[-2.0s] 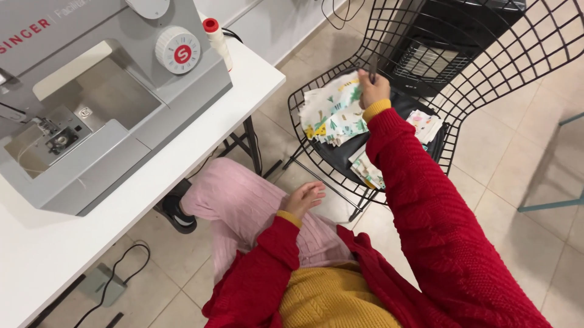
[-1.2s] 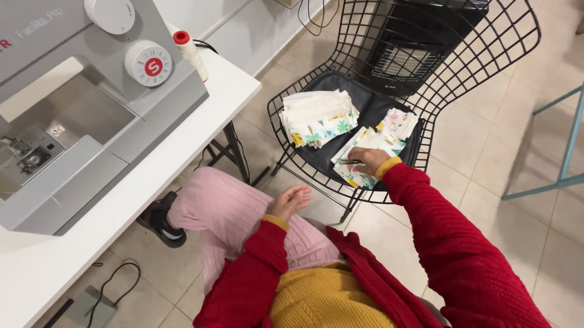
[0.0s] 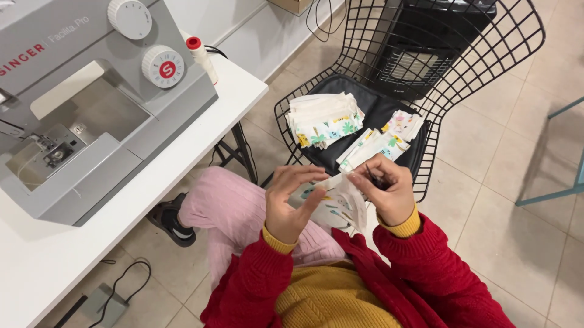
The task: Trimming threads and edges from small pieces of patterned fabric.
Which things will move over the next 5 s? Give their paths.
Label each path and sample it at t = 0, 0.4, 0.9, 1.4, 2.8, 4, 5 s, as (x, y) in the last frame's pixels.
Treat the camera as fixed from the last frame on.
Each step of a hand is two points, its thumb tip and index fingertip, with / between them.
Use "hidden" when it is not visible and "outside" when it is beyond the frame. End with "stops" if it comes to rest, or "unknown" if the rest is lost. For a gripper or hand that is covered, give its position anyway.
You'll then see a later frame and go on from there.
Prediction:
dark thread snips: (375, 178) (368, 183) (366, 172) (350, 202) (349, 198) (366, 188) (352, 178)
jungle-print fabric piece: (332, 200) (330, 205) (330, 205) (325, 204) (330, 211) (317, 201) (333, 203)
left hand: (326, 188)/(323, 177) (336, 189)/(335, 179) (327, 190)/(329, 185) (318, 186)/(326, 182) (332, 194)/(334, 186) (280, 183)/(287, 178) (320, 188)/(317, 180)
right hand: (354, 177)/(361, 177) (347, 186)/(351, 183) (360, 182)/(357, 170) (340, 210)/(341, 208) (349, 202)/(348, 211) (346, 199)/(350, 197) (336, 187)/(335, 181)

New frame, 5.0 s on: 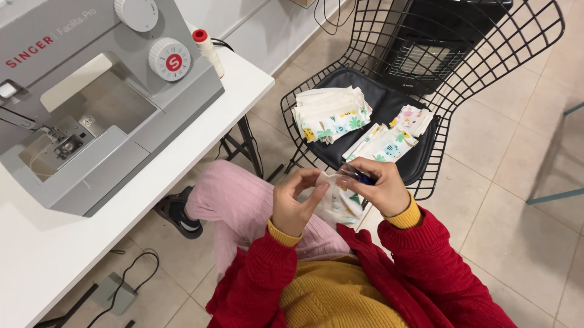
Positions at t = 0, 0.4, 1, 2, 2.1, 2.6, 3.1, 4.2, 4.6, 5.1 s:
dark thread snips: (358, 175) (358, 175) (339, 202) (332, 194) (329, 190) (328, 182) (333, 177) (392, 108) (399, 105) (380, 100)
jungle-print fabric piece: (339, 200) (334, 201) (322, 187) (330, 188) (327, 185) (332, 164) (316, 176) (338, 141) (346, 130) (337, 120)
left hand: (325, 185)/(322, 177) (323, 188)/(324, 182) (311, 184)/(315, 180) (319, 191)/(322, 187) (318, 187)/(322, 180) (316, 171)/(321, 165) (310, 161)/(309, 159) (303, 154)/(296, 141) (312, 139)/(306, 131) (303, 125)/(300, 118)
right hand: (342, 184)/(341, 177) (341, 182)/(341, 175) (332, 211)/(333, 210) (335, 198)/(324, 201) (334, 194)/(321, 197) (331, 184)/(325, 192) (328, 179)/(315, 154) (380, 108)/(380, 113) (387, 106)/(388, 111) (368, 96)/(370, 98)

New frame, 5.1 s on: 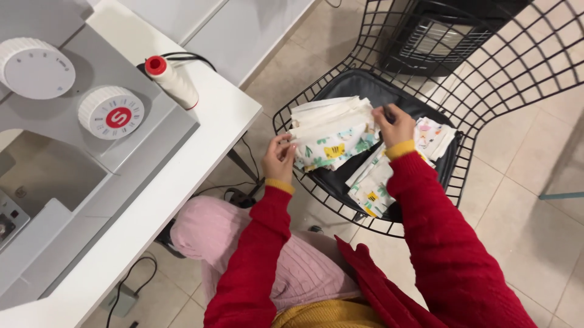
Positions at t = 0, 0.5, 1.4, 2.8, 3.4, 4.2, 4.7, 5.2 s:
dark thread snips: (389, 115) (392, 170) (408, 166) (357, 274) (325, 286) (334, 280) (337, 273) (339, 278)
jungle-print fabric piece: (378, 185) (378, 185) (386, 180) (314, 325) outside outside outside outside
left hand: (294, 146)/(290, 137) (282, 158)/(274, 143) (277, 208)/(275, 189) (311, 278)/(309, 268) (294, 283)/(300, 271) (309, 290)/(312, 276) (312, 300)/(315, 289) (315, 303)/(317, 290)
right hand: (375, 110)/(377, 111) (390, 173)/(380, 162) (399, 167)/(404, 159) (330, 270)/(335, 267) (314, 297)/(320, 287) (326, 292)/(325, 287) (336, 281)/(337, 285) (336, 286)/(339, 289)

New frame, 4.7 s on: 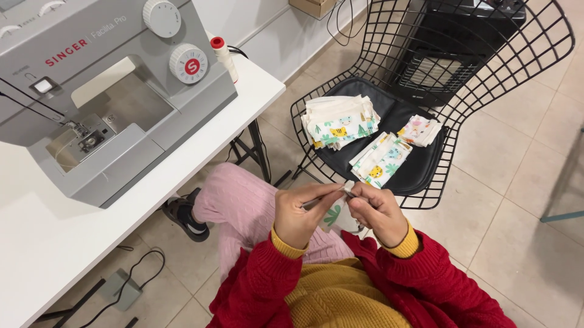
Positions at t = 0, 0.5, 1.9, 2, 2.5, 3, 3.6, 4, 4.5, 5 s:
dark thread snips: (354, 196) (356, 198) (383, 189) (374, 194) (392, 175) (376, 183) (382, 182) (385, 183) (363, 198) (354, 200)
jungle-print fabric piece: (339, 210) (342, 212) (336, 213) (335, 212) (333, 185) (350, 207) (347, 206) (352, 207) (340, 186) (342, 190)
left hand: (337, 194)/(340, 183) (339, 197)/(341, 185) (334, 194)/(338, 191) (324, 192)/(329, 185) (301, 177)/(297, 166) (344, 196)/(333, 187) (342, 196)/(337, 189) (337, 198)/(344, 192) (322, 187)/(327, 180) (324, 191)/(329, 183)
right hand: (353, 200)/(353, 209) (353, 202)/(356, 211) (362, 201)/(361, 177) (357, 209)/(350, 188) (368, 179)/(365, 173) (360, 191)/(361, 185) (364, 188)/(361, 186) (364, 186)/(361, 185) (358, 200)/(357, 198) (344, 205)/(349, 210)

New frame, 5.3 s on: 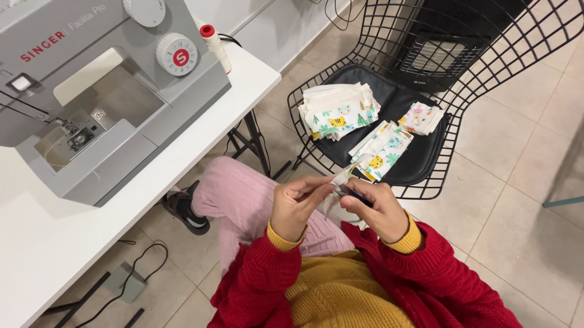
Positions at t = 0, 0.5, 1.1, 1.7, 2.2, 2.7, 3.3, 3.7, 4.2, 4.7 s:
dark thread snips: (352, 194) (353, 195) (353, 190) (376, 194) (370, 191) (353, 195) (369, 179) (355, 181) (349, 77) (390, 93)
jungle-print fabric piece: (341, 184) (341, 187) (345, 186) (340, 191) (336, 191) (327, 206) (334, 210) (325, 206) (319, 100) (340, 107)
left hand: (328, 189)/(332, 180) (332, 190)/(336, 180) (336, 191)/(340, 178) (330, 188)/(334, 180) (333, 187)/(331, 172) (333, 187)/(323, 172) (328, 185)/(322, 170) (312, 170)/(306, 155) (296, 173)/(293, 163) (290, 169)/(288, 160)
right hand: (342, 199)/(347, 204) (345, 200)/(346, 207) (355, 192)/(354, 211) (354, 205)/(358, 194) (354, 181)/(351, 168) (336, 197)/(344, 168) (353, 184)/(349, 180) (337, 182)/(339, 183) (338, 85)/(344, 91) (381, 93)/(383, 88)

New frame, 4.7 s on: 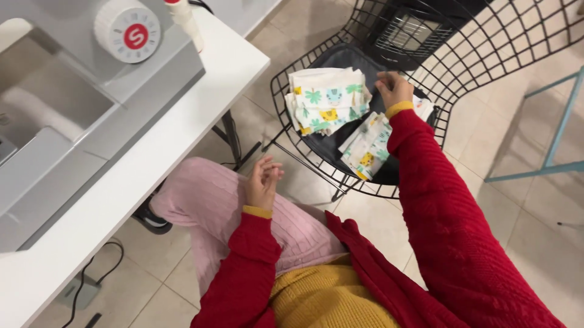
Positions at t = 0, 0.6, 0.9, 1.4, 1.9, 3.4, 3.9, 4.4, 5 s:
dark thread snips: (387, 83) (362, 148) (398, 129) (397, 179) (402, 207) (384, 227) stops
jungle-print fabric piece: (370, 148) (370, 148) (375, 151) (365, 210) (359, 231) (373, 249) (372, 253) (379, 256) (376, 258)
left hand: (276, 169)/(273, 158) (276, 169)/(274, 159) (292, 172)/(289, 162) (365, 190)/(363, 180) (348, 207)/(351, 200) (363, 226)/(364, 215) (365, 230)/(364, 220) (369, 234)/(370, 222) (370, 233)/(370, 221)
right hand: (377, 82)/(380, 76) (358, 159)/(354, 147) (384, 137)/(385, 129) (379, 185)/(378, 182) (393, 211)/(391, 202) (370, 235)/(372, 229) stops

